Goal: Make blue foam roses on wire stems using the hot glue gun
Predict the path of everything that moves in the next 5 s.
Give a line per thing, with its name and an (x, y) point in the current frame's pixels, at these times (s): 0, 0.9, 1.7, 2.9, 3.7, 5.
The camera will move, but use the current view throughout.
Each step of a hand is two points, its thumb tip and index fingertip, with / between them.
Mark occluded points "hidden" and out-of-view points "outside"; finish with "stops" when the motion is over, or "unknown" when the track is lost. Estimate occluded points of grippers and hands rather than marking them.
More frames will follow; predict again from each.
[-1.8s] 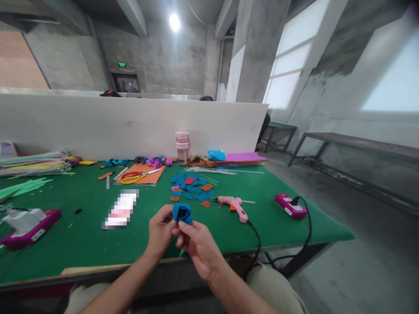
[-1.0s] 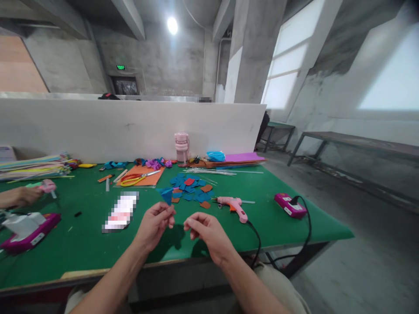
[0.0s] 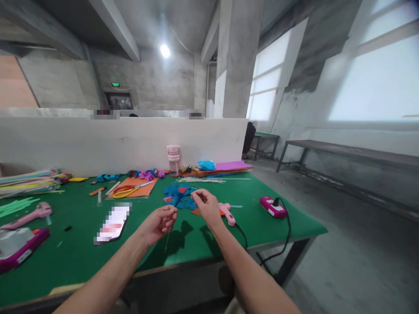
right hand: (193, 193)/(191, 195) (187, 198)/(185, 201) (180, 202)/(179, 205) (189, 197)/(188, 196) (189, 198)/(188, 197) (183, 203)/(181, 205)

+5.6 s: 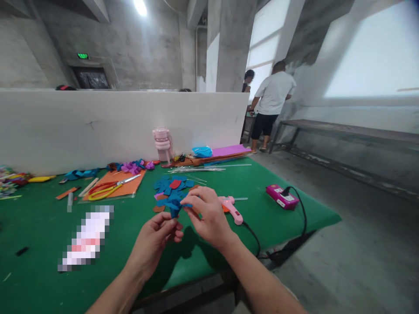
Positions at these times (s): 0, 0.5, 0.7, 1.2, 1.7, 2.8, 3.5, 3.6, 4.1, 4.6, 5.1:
left hand: (179, 221)/(175, 221) (180, 222)/(178, 222) (180, 222)/(176, 222) (178, 223)/(177, 223) (179, 223)/(178, 223) (180, 223)/(179, 222) (181, 224)/(181, 224) (181, 224)/(181, 224) (182, 224)/(183, 224) (181, 224)/(182, 225) (170, 218)/(172, 215)
right hand: (188, 206)/(180, 204) (191, 206)/(185, 209) (191, 209)/(185, 212) (191, 210)/(184, 207) (191, 210)/(185, 210) (187, 213)/(182, 212) (186, 215)/(181, 214) (186, 215)/(181, 214) (185, 216)/(180, 215) (187, 215)/(180, 215) (192, 209)/(189, 207)

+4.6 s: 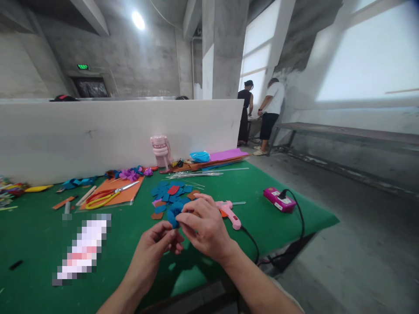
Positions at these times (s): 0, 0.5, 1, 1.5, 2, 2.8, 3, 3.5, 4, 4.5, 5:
blue foam rose on wire stem: (174, 215) (166, 212) (167, 217) (170, 219) (172, 219) (167, 221) (165, 223) (167, 227) stops
left hand: (179, 231)/(180, 232) (167, 225)/(170, 222) (161, 225)/(163, 219) (165, 226)/(168, 219) (166, 227)/(169, 220) (166, 228)/(170, 220) (165, 228)/(169, 219) (165, 231)/(171, 223) (165, 231)/(170, 223) (164, 232)/(170, 223) (165, 235)/(171, 233)
right hand: (184, 222)/(177, 222) (189, 215)/(186, 214) (176, 217)/(177, 220) (177, 220)/(179, 220) (176, 228)/(178, 224) (171, 230)/(174, 229) (174, 222)/(177, 224) (173, 220)/(177, 224) (173, 221)/(178, 228) (172, 223)/(175, 227) (178, 213)/(177, 218)

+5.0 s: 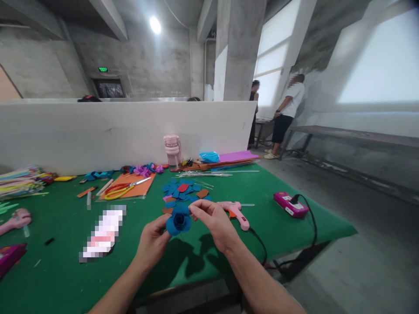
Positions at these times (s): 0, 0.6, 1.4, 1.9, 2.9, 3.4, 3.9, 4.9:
blue foam rose on wire stem: (179, 221) (180, 222) (184, 230) (184, 238) (176, 213) (176, 213) (177, 214) (175, 217)
left hand: (177, 226)/(183, 226) (179, 228)/(184, 228) (176, 230)/(184, 231) (176, 232)/(184, 234) (171, 222)/(172, 225) stops
right hand: (191, 207)/(189, 211) (187, 213)/(189, 216) (190, 216)/(184, 213) (186, 223)/(183, 226) (185, 215)/(184, 215) (184, 215)/(183, 216) (185, 216)/(181, 215) (182, 216)/(183, 220)

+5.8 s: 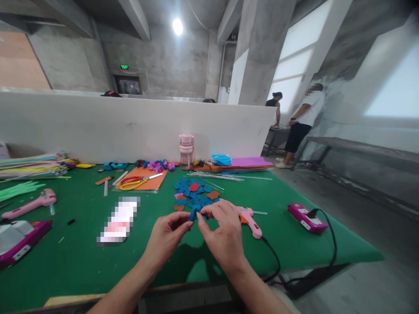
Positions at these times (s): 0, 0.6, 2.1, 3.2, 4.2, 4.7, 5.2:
blue foam rose on wire stem: (195, 213) (190, 207) (186, 211) (185, 213) (185, 210) (186, 210) (180, 212)
left hand: (194, 221)/(196, 218) (188, 216)/(190, 211) (186, 215)/(188, 218) stops
right hand: (202, 214)/(201, 217) (201, 218)/(195, 213) (193, 214)/(192, 219) (192, 215)/(193, 220) (187, 217)/(183, 221) (186, 219)/(187, 223) (196, 214)/(188, 227)

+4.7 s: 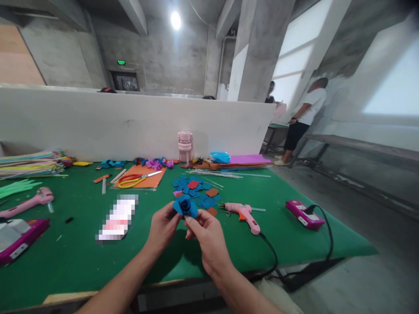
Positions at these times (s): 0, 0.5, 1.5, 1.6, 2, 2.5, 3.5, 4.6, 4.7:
blue foam rose on wire stem: (185, 207) (178, 209) (190, 207) (191, 207) (194, 210) (196, 212) (197, 213) (192, 211) (190, 210)
left hand: (185, 212)/(185, 215) (182, 212)/(185, 214) (193, 220)/(195, 226) (193, 221)/(196, 227) (194, 225)/(195, 234) (196, 227)/(196, 236) (197, 228)/(197, 237) (193, 227)/(193, 236) (190, 226)/(190, 234)
right hand: (185, 216)/(185, 219) (194, 211)/(186, 224) (203, 208)/(202, 204) (203, 207)/(202, 202) (204, 214)/(204, 207) (207, 214)/(204, 212) (209, 213)/(202, 213) (209, 210)/(205, 206) (211, 208)/(208, 206)

